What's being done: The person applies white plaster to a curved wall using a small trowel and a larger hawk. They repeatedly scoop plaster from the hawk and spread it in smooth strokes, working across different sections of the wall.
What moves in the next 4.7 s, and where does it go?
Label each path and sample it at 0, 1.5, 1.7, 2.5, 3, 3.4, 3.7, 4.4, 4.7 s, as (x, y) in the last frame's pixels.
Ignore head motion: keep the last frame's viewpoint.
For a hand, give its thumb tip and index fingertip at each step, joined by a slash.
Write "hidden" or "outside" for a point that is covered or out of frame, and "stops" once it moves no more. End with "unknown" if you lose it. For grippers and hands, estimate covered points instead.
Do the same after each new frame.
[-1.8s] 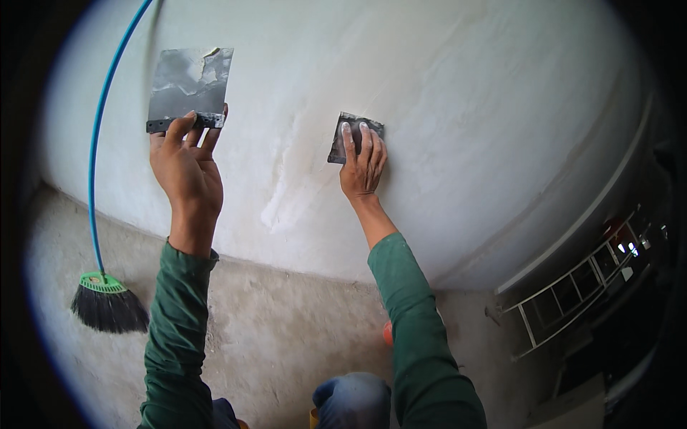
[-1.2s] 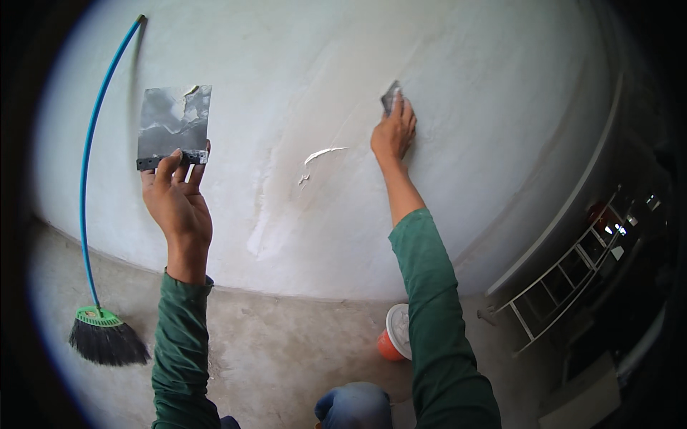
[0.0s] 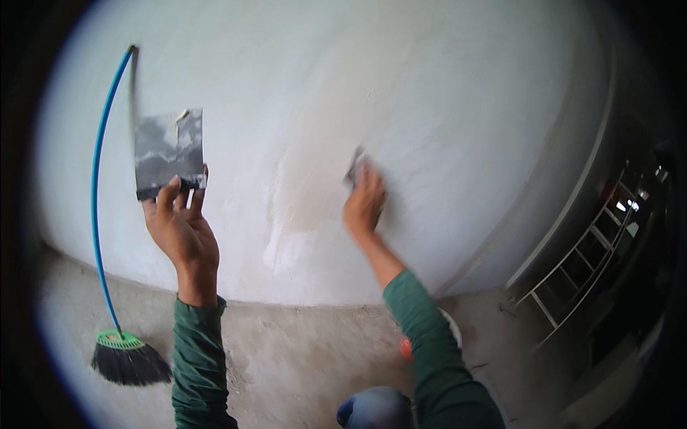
wide metal plaster scraper: (170, 152) (171, 154) (172, 153) (171, 154) (168, 153) (161, 149) (159, 148) (162, 149) (154, 142)
small metal plaster scraper: (357, 168) (374, 109) (359, 149) (399, 63) (338, 143) (302, 226) (325, 211) (329, 210) (313, 275)
left hand: (175, 181)/(163, 169) (177, 181)/(166, 172) (177, 181)/(168, 174) (178, 183)/(167, 177) (175, 180)/(165, 175) (167, 178)/(156, 173) (163, 179)/(154, 171) (164, 175)/(159, 170) (153, 174)/(153, 163)
right hand: (358, 186)/(362, 162) (375, 124)/(369, 98) (368, 151)/(357, 127) (403, 81)/(403, 55) (340, 158)/(330, 132) (304, 236)/(294, 217) (329, 222)/(319, 201) (333, 219)/(320, 199) (317, 283)/(307, 267)

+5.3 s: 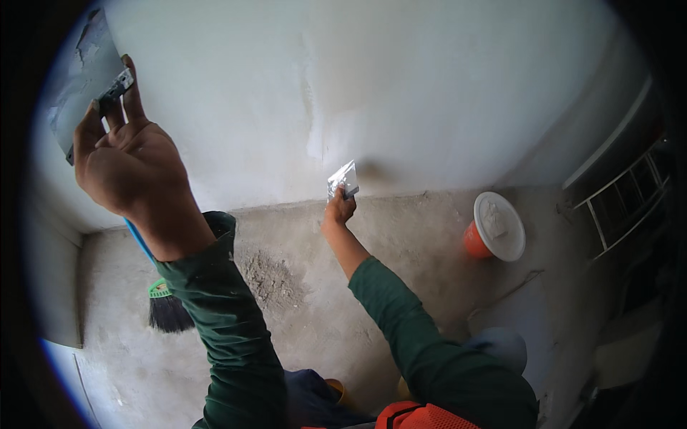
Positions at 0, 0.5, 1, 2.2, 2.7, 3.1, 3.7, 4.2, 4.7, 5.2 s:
wide metal plaster scraper: (88, 86) hidden (67, 59) (181, 214) (181, 214) (187, 212) (184, 213) (191, 212) (200, 212) (186, 220)
small metal plaster scraper: (342, 181) (277, 155) (301, 178) (331, 144) (314, 92) (323, 165) (318, 167) (312, 78) (311, 182) (264, 140)
left hand: (95, 116)/(92, 94) (41, 138)/(45, 116) (75, 149)/(61, 112) (188, 244)/(179, 229) (187, 249)/(182, 234) (194, 249)/(185, 229) (197, 251)/(180, 233) (202, 255)/(195, 239) (212, 262)/(210, 246) (198, 266)/(193, 249)
right hand: (341, 186)/(340, 188) (263, 162)/(288, 151) (309, 170)/(301, 170) (333, 135)/(329, 140) (298, 111)/(331, 98) (317, 163)/(332, 163) (322, 160)/(320, 164) (294, 79)/(322, 80) (307, 182)/(318, 179) (247, 144)/(276, 144)

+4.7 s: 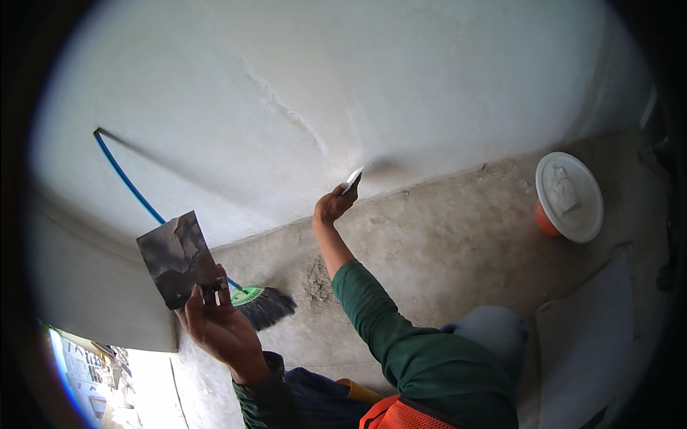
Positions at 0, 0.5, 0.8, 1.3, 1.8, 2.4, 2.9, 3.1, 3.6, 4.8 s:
wide metal plaster scraper: (178, 260) (177, 264) (172, 265) (172, 265) (174, 263) (166, 270) (166, 271) (169, 270) stops
small metal plaster scraper: (351, 181) (289, 154) (343, 180) (294, 126) (265, 129) (328, 168) (334, 199) (309, 184) (313, 175) (336, 160)
left hand: (191, 294)/(191, 282) (189, 296)/(187, 283) (187, 295)/(183, 285) (186, 295)/(183, 285) (189, 294)/(181, 282) (181, 300)/(178, 290) (180, 301)/(175, 290) (184, 300)/(178, 289) stops
right hand: (345, 183)/(360, 176) (274, 163)/(302, 154) (337, 180)/(339, 181) (282, 121)/(300, 127) (254, 135)/(270, 122) (316, 175)/(332, 166) (336, 197)/(339, 198) (303, 184)/(319, 182) (307, 183)/(308, 182) (330, 160)/(341, 158)

